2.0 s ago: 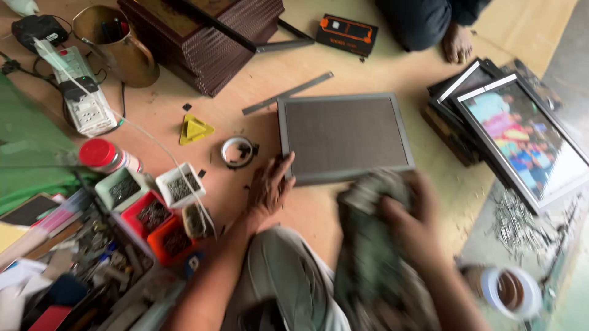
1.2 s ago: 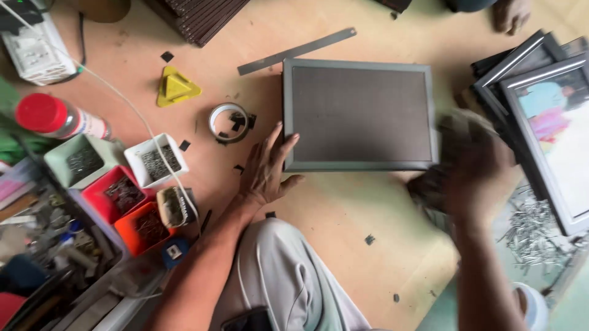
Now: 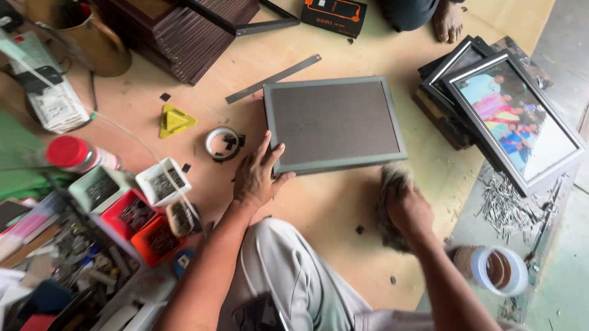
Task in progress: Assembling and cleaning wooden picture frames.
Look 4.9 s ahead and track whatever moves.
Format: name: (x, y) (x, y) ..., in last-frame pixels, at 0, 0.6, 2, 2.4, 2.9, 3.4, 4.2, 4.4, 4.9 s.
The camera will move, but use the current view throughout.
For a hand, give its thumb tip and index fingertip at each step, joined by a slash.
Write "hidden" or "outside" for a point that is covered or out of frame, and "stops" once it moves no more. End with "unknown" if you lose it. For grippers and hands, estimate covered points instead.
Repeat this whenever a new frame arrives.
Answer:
patterned grey cleaning rag: (396, 204) (399, 266) (397, 254) (393, 274) (392, 282) (369, 299) (376, 149) (254, 190) (384, 125)
left hand: (292, 176)/(281, 145) (410, 290)/(411, 277) (384, 225)/(381, 215) (408, 260)/(420, 238) (355, 222)/(355, 200) (319, 185)/(312, 165) (283, 188)/(275, 166) (288, 190)/(281, 167) (289, 191)/(285, 168)
right hand: (391, 186)/(401, 185) (429, 279)/(437, 263) (413, 231)/(417, 235) (390, 256)/(398, 248) (376, 275)/(384, 247) (360, 290)/(369, 264) (364, 152)/(387, 146) (264, 201)/(268, 184) (362, 123)/(381, 107)

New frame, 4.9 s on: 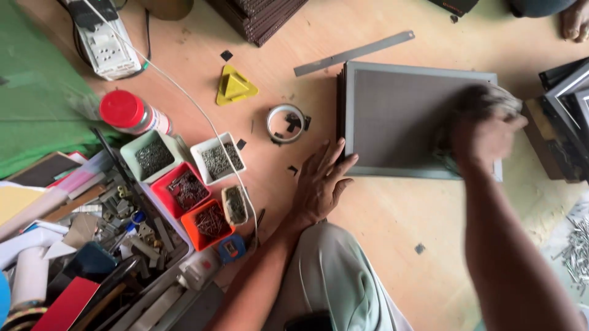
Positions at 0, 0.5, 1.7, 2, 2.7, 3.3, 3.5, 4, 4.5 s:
patterned grey cleaning rag: (474, 120) (314, 104) (501, 283) (482, 308) (463, 308) (459, 312) (458, 315) (460, 311) hidden
black picture frame with silver trim: (421, 121) (421, 121) (421, 121) (421, 121) (421, 121) (421, 121) (421, 121) (493, 113) outside
left hand: (353, 180)/(355, 154) (346, 177)/(352, 154) (357, 172)/(364, 150) (357, 173)/(368, 157) (356, 171)/(365, 160) (347, 169)/(362, 149) (347, 167)/(363, 152) (415, 144)/(424, 126) outside
right hand: (447, 113)/(474, 97) (322, 111)/(327, 83) (507, 274)/(521, 264) (491, 305)/(502, 300) (465, 302)/(478, 296) (461, 310)/(477, 304) (463, 308)/(476, 302) (468, 307)/(481, 297) outside

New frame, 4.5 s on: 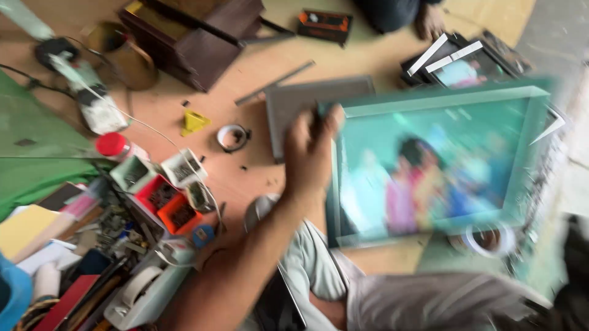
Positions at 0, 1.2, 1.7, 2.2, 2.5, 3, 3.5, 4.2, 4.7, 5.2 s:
patterned grey cleaning rag: hidden outside outside (454, 315) (416, 279) outside outside hidden hidden hidden
black picture frame with silver trim: (437, 164) outside outside outside outside outside outside outside stops
family portrait photo: (434, 167) outside outside outside outside outside outside outside stops
left hand: (337, 111)/(334, 126) (422, 275)/(418, 286) (414, 297)/(414, 291) (411, 312)/(417, 301) (399, 314)/(410, 297) (401, 305)/(412, 291) (399, 308)/(404, 293) (414, 294)/(413, 294) stops
right hand: (472, 294)/(478, 280) outside unknown

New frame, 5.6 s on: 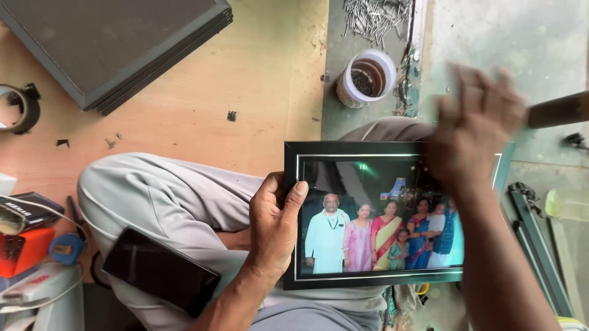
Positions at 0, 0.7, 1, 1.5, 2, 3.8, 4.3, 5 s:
black picture frame with silver trim: (394, 215) (385, 218) (397, 215) (390, 213) (396, 196) (429, 209) (391, 194) (386, 193)
family portrait photo: (392, 217) (388, 221) (399, 219) (393, 216) (400, 200) (477, 298) (477, 298) (403, 207)
left hand: (304, 184)/(304, 183) (303, 188)/(302, 185) (305, 232)/(301, 225) (294, 238)/(292, 229) (296, 200)/(300, 194) (568, 219)/(552, 226) (308, 195)/(273, 154) (296, 186)/(290, 180)
right hand: (445, 100)/(455, 73) (483, 223)/(459, 228) (493, 225)/(475, 238) (495, 225)/(478, 239) (495, 215)/(469, 209) (519, 261)/(568, 231) (482, 224)/(492, 214) (468, 220)/(457, 215)

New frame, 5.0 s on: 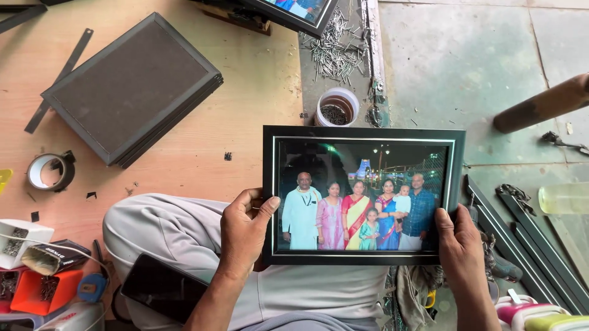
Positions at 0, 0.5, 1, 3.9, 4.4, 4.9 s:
black picture frame with silver trim: (363, 196) (356, 195) (361, 191) (125, 76) stops
black picture frame with silver trim: (131, 88) (131, 88) (131, 88) (139, 91) (86, 83) (125, 20)
family portrait photo: (363, 197) (359, 196) (359, 193) (200, 169) stops
left hand: (278, 198)/(273, 195) (278, 199)/(278, 198) (277, 197)/(276, 195) (102, 147)/(105, 159) (70, 122)/(64, 118) (94, 127)/(89, 131)
right hand: (441, 210)/(433, 209) (439, 209)/(444, 199) (392, 222)/(431, 177) unknown

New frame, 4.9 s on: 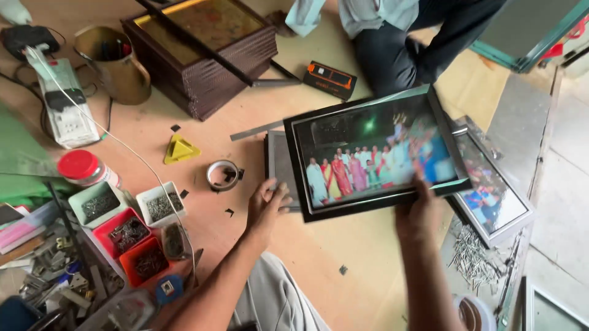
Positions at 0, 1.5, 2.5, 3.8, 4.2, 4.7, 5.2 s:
black picture frame with silver trim: (375, 153) (346, 160) outside outside outside outside outside
large group photo: (375, 154) (343, 175) stops
left hand: (282, 184)/(268, 178) (283, 200)/(283, 199) outside outside outside outside outside
right hand: (419, 174)/(420, 159) (371, 200)/(369, 201) outside outside outside/(471, 323) (504, 330)/outside outside

